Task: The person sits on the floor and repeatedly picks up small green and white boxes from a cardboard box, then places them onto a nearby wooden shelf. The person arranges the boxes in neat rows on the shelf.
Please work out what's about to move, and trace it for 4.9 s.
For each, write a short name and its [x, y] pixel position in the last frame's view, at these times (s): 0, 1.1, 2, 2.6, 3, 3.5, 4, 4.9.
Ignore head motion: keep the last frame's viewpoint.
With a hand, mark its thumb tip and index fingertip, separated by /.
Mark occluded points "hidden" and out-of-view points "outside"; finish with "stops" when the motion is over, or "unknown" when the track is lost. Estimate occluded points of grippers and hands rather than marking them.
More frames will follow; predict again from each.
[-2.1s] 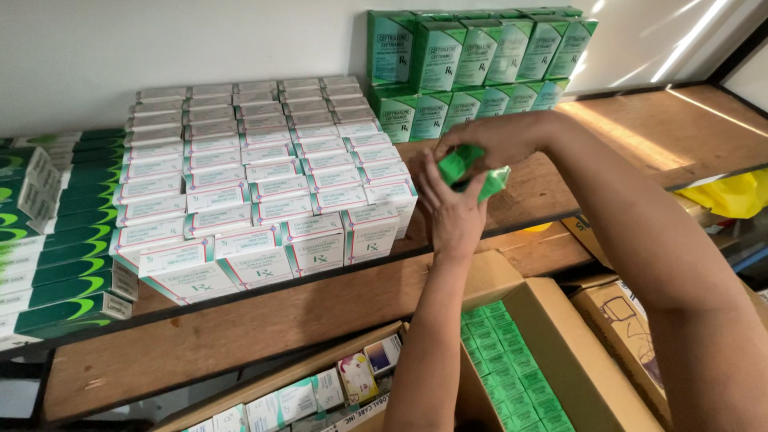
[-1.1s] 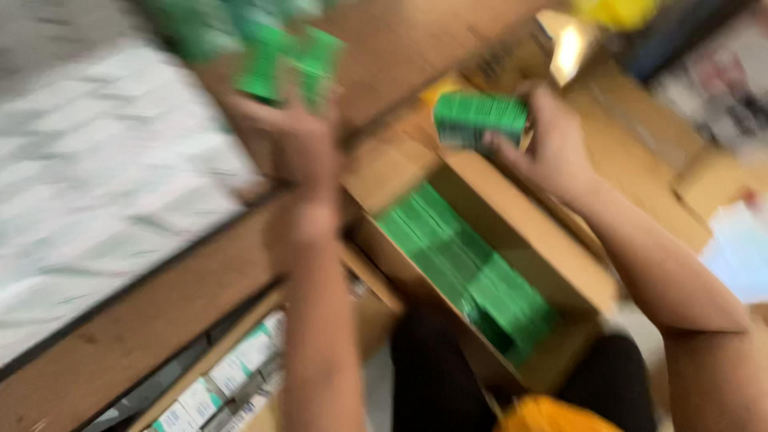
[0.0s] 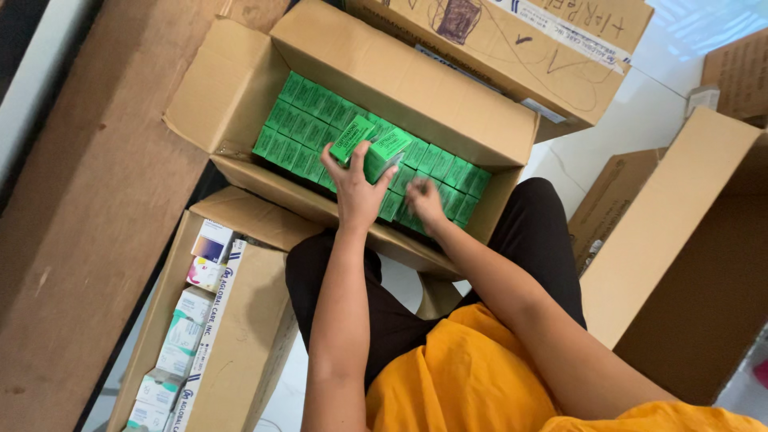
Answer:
pair of green medicine boxes: [370, 146] [354, 146] [395, 197] [369, 199] stops
green ceftriaxone box: [410, 216] [414, 208] [425, 207] [404, 205] stops
left hand: [393, 170]/[366, 141] [358, 166]/[362, 135] [389, 193]/[375, 146] [395, 192]/[378, 151] [206, 86]/[141, 30] unknown
right hand: [404, 188]/[415, 178] [411, 221]/[414, 187] [423, 212]/[448, 186] [412, 222]/[425, 203] [341, 183]/[334, 157] unknown

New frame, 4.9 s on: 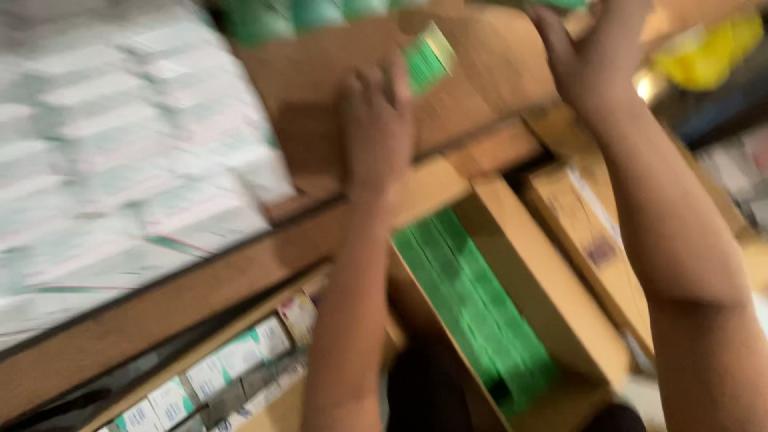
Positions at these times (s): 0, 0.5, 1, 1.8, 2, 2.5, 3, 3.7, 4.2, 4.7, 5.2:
green ceftriaxone box: [426, 60] [478, 218] [506, 304] [536, 397] [522, 403] [503, 406] [500, 410] hidden hidden hidden hidden
green ceftriaxone box: [496, 298] [510, 400] [491, 407] [530, 425] [530, 425] hidden hidden hidden hidden hidden hidden
green ceftriaxone box: outside outside outside outside outside outside outside outside outside outside [575, 27]

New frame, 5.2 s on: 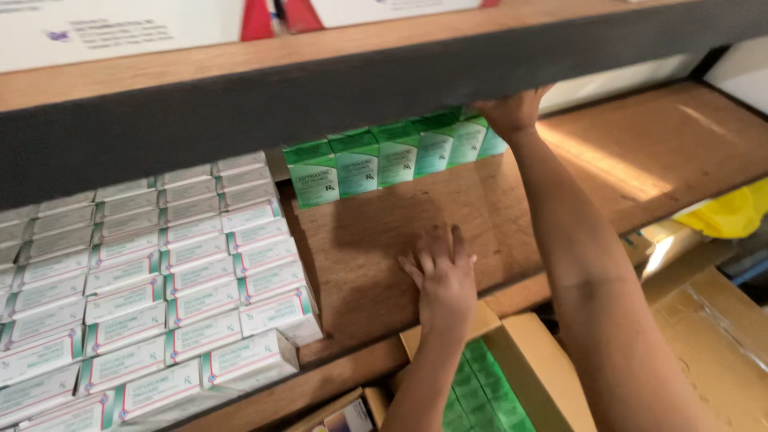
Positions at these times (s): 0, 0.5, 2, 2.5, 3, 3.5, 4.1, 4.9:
green ceftriaxone box: [470, 112] [584, 394] [482, 341] stops
green ceftriaxone box: [559, 214] [618, 347] [498, 399] [492, 355] stops
green ceftriaxone box: [492, 143] [492, 143] [492, 143] [492, 143] [492, 143] [495, 119] [494, 116] [510, 126]
left hand: [474, 258]/[453, 227] [537, 383]/[509, 319] [512, 411]/[484, 378] [500, 397]/[468, 376] [491, 384]/[471, 367] [490, 380]/[473, 366] [491, 379]/[475, 369] [490, 373]/[472, 360]
right hand: [462, 100]/[507, 50] [555, 417]/[595, 364] [491, 414]/[505, 390] [481, 383]/[508, 372] [511, 218]/[534, 193] [444, 159]/[473, 110] [454, 151]/[484, 107] [469, 162]/[497, 120]

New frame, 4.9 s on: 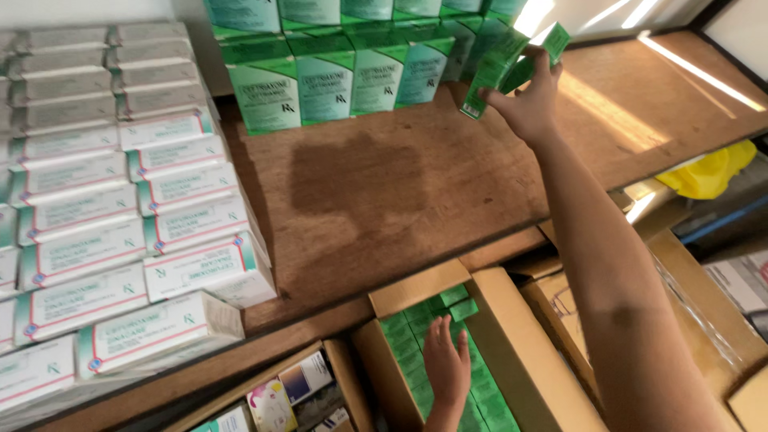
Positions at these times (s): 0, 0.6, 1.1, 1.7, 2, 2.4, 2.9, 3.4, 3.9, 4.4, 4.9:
green ceftriaxone box: [492, 74] [528, 425] [433, 330] [426, 308] stops
green ceftriaxone box: [539, 56] [526, 361] [402, 331] [486, 332] [459, 343] [435, 329] [432, 322] stops
pair of green medicine boxes: [400, 72] [400, 72] [400, 72] [400, 72] [400, 72] [400, 72] [400, 72] [400, 72] [374, 78] [521, 171] [472, 347]
left hand: [463, 330]/[446, 316] [484, 353]/[491, 342] [395, 337]/[383, 332] [468, 359]/[460, 329] [433, 349]/[415, 325] [423, 346]/[404, 329] [426, 343]/[409, 328] [433, 331]/[420, 316] [430, 330]/[419, 315] [440, 325]/[423, 309] [468, 360]/[456, 332]
right hand: [483, 94]/[526, 46] outside/[530, 385] [421, 349]/[453, 329] [472, 336]/[498, 313] [437, 349]/[472, 328] [422, 334]/[455, 327] [435, 331]/[463, 314] [426, 140]/[446, 96] [375, 90]/[383, 36] [550, 203]/[587, 166] [485, 364]/[496, 338]

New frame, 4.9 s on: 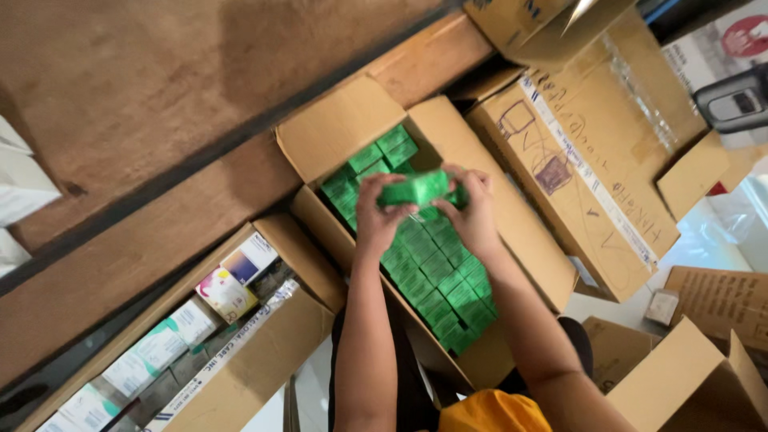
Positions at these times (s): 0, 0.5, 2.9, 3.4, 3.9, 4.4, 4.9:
pair of green medicine boxes: [420, 191] [395, 179] [401, 182] stops
green ceftriaxone box: outside outside outside outside [336, 129] [419, 225] [335, 190]
green ceftriaxone box: outside outside outside outside [293, 118] [391, 197] [263, 214]
left hand: [412, 205]/[400, 178] [372, 183]/[352, 173] [343, 185]/[337, 170] [335, 188]/[337, 172] [341, 191]/[332, 175] [390, 211]/[365, 178] [271, 208]/[243, 215]
right hand: [434, 206]/[444, 177] [396, 178]/[414, 165] outside unknown

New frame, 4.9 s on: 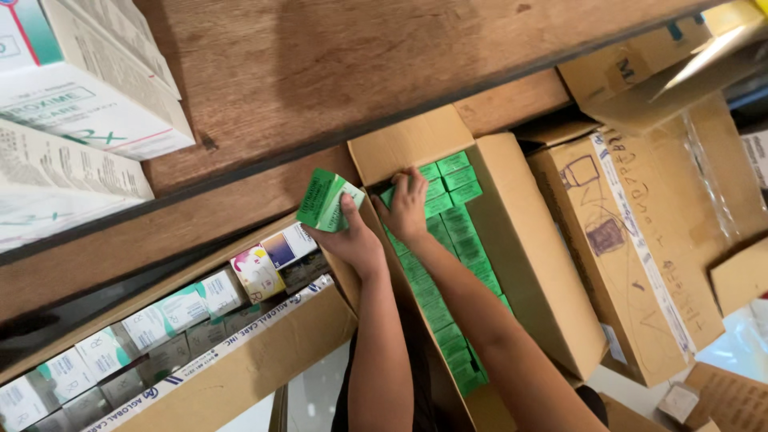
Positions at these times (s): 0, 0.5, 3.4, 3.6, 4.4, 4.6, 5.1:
green ceftriaxone box: [391, 196] [405, 203] hidden hidden hidden hidden [398, 194]
green ceftriaxone box: [330, 202] [370, 176] hidden hidden hidden hidden hidden
green ceftriaxone box: hidden hidden hidden outside [395, 193] [407, 192] [480, 209]
green ceftriaxone box: hidden hidden hidden outside [489, 239] [461, 219] hidden
left hand: [345, 196]/[312, 199] [385, 190]/[357, 180] [398, 194]/[391, 182] [409, 196]/[381, 180] [411, 203]/[382, 185] [425, 203]/[394, 185] [458, 242]/[454, 199]
right hand: [377, 194]/[400, 177] [406, 207]/[427, 179] unknown

